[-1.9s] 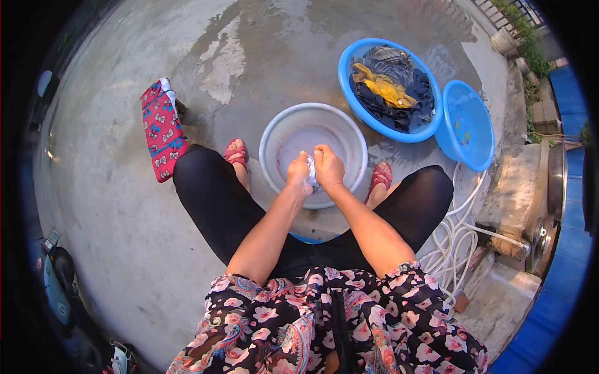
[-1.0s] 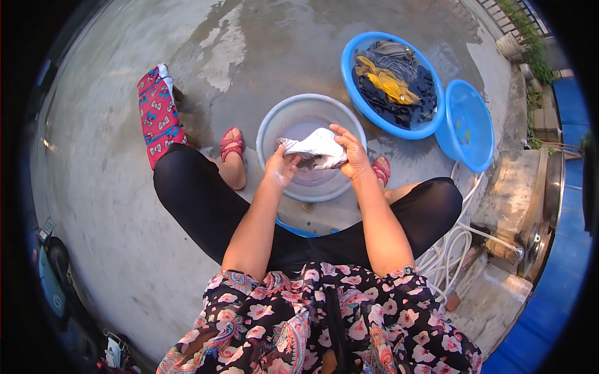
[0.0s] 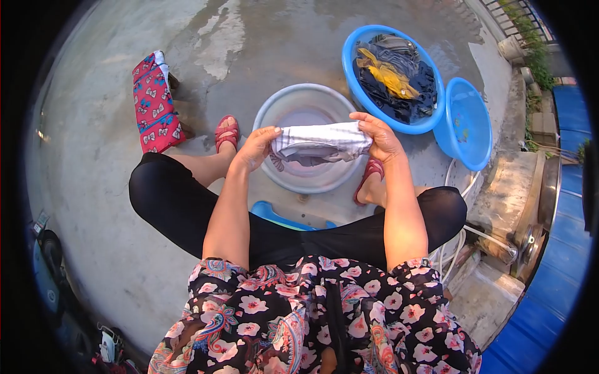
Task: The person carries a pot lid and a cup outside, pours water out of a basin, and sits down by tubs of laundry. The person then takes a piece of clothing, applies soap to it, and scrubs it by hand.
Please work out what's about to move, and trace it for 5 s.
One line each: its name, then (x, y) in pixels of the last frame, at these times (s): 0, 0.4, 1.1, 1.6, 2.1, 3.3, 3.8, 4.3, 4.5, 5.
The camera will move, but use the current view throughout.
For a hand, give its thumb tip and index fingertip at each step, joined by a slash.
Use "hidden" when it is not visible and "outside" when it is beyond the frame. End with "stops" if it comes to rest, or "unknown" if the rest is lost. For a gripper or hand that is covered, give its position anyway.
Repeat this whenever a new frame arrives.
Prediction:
white and gray garment: (320, 143) (308, 142) (315, 139) (297, 150) (304, 142) (300, 145) (304, 154) (307, 164) (298, 152) (297, 156)
left hand: (282, 129)/(285, 137) (274, 129)/(277, 125) (296, 135)/(298, 125) (295, 132)/(306, 136) (292, 126)/(302, 134) (289, 127)/(298, 133) (291, 130)/(299, 139) stops
right hand: (359, 125)/(351, 116) (353, 143)/(345, 136) (340, 122)/(336, 111) (289, 144)/(298, 144) (303, 133)/(305, 132) (298, 137)/(299, 133) (301, 139)/(302, 137) (304, 135)/(305, 134) (299, 136)/(301, 135) (300, 141)/(302, 139)

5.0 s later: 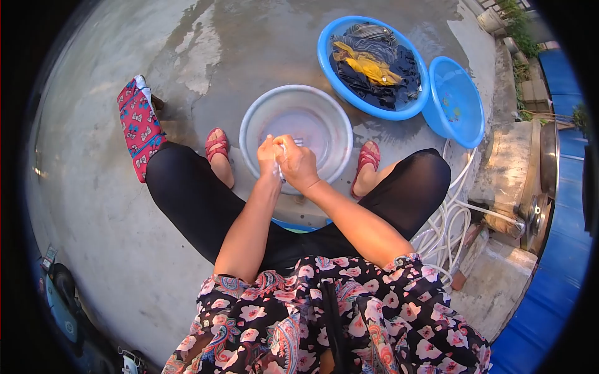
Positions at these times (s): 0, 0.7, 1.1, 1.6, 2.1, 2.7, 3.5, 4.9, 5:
white and gray garment: (283, 159) (304, 158) (306, 149) (302, 144) (295, 161) (297, 167) (303, 149) (296, 159) (281, 152)
left hand: (274, 135)/(285, 140) (290, 152)/(287, 156) (288, 146)/(282, 149) (283, 135)/(293, 141) (281, 138)/(294, 141) (281, 136)/(295, 136) (276, 138)/(289, 139) stops
right hand: (282, 143)/(284, 142) (317, 147)/(310, 138) (315, 127)/(316, 126) (273, 152)/(276, 148) (285, 136)/(288, 137) (287, 136)/(288, 135) (277, 140)/(280, 137) (289, 131)/(290, 128) (284, 137)/(285, 133)

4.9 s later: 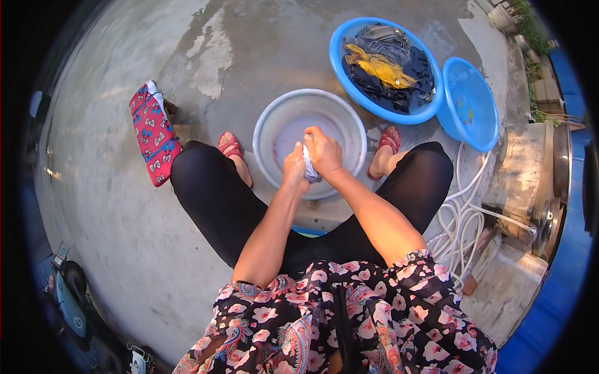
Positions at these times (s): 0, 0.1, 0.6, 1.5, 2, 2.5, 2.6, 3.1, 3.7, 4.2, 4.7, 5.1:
white and gray garment: (310, 165) (294, 159) (305, 164) (309, 170) (305, 173) (298, 169) (307, 168) (301, 162) (294, 158) (304, 175) (305, 169) (305, 170)
right hand: (303, 138)/(303, 135) (297, 144)/(298, 140) (299, 141)/(301, 137) (300, 141)/(301, 137) (296, 145)/(296, 142) (295, 144)/(295, 140) (298, 144)/(298, 140) (290, 147)/(291, 143) (291, 148)/(293, 145) (295, 146)/(295, 144) (294, 148)/(296, 144) (298, 143)/(299, 141)

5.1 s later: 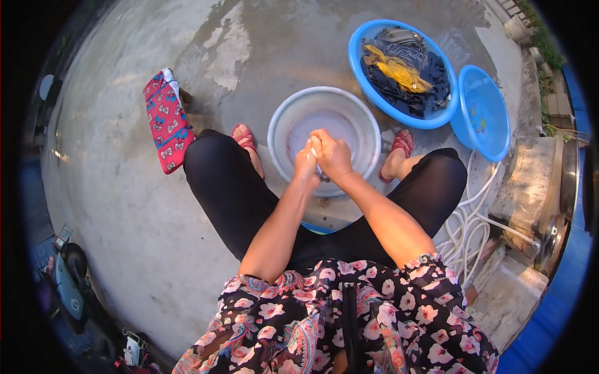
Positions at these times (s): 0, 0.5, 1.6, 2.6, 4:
white and gray garment: (319, 166) (318, 167) (313, 166) (321, 161) (309, 149)
left hand: (305, 139)/(319, 145) (307, 138)/(319, 143) (306, 139)/(319, 141) (304, 138)/(318, 143) (275, 132)/(292, 127)
right hand: (314, 139)/(315, 138) (313, 141)/(313, 139) (312, 142)/(313, 140) (328, 133)/(329, 132) (332, 156)/(329, 151)

